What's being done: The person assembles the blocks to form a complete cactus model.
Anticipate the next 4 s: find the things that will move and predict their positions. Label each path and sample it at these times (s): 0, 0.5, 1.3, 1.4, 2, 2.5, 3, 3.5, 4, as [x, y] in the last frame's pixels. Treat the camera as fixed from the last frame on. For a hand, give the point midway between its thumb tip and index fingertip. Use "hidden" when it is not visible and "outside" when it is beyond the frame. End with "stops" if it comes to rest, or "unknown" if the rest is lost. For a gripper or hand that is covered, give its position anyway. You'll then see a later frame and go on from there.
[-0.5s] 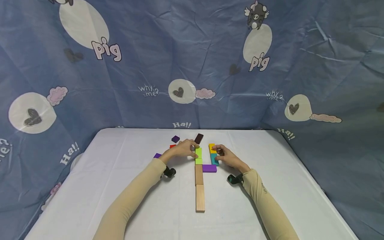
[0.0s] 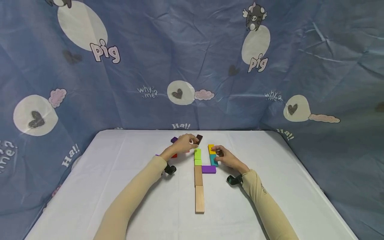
left hand: [194, 144] [194, 138] [193, 140] [193, 140] [194, 144] [194, 145] [190, 140] [182, 146] [181, 149]

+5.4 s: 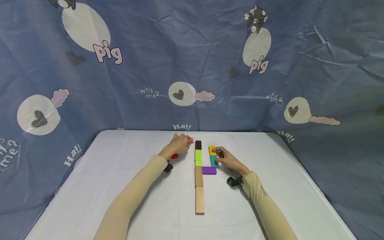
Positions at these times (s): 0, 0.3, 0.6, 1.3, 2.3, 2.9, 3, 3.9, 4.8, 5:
small pink block: [190, 141] [193, 137] [198, 137] stops
red block: [175, 156] [175, 156] [175, 156] [175, 156] [175, 156] [175, 156] [174, 153] [176, 153] [184, 156] [185, 158]
left hand: [186, 144] [190, 142] [193, 141] [193, 142] [187, 143] [169, 151] [169, 152] [171, 153] [180, 157] [181, 158]

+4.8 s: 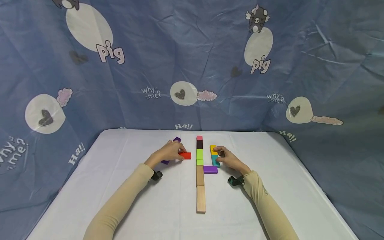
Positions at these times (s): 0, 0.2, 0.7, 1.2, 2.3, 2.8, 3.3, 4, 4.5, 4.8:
long dark purple block: [165, 161] [165, 161] [165, 161] [165, 161] [164, 159] [168, 160] [168, 159] [175, 153] [180, 148] [181, 148]
left hand: [181, 156] [183, 157] [186, 157] [186, 156] [161, 155] [165, 159] [165, 157] [171, 151] [176, 146] [178, 146]

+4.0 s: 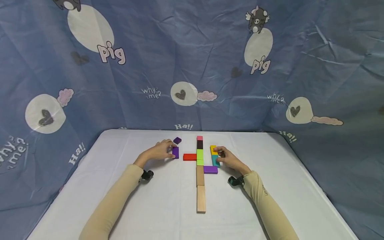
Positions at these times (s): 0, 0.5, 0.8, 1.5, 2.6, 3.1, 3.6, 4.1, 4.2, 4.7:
long dark purple block: [175, 153] [180, 148] [182, 148] [184, 148] stops
left hand: [172, 151] [176, 147] [178, 146] [180, 147] [177, 141] stops

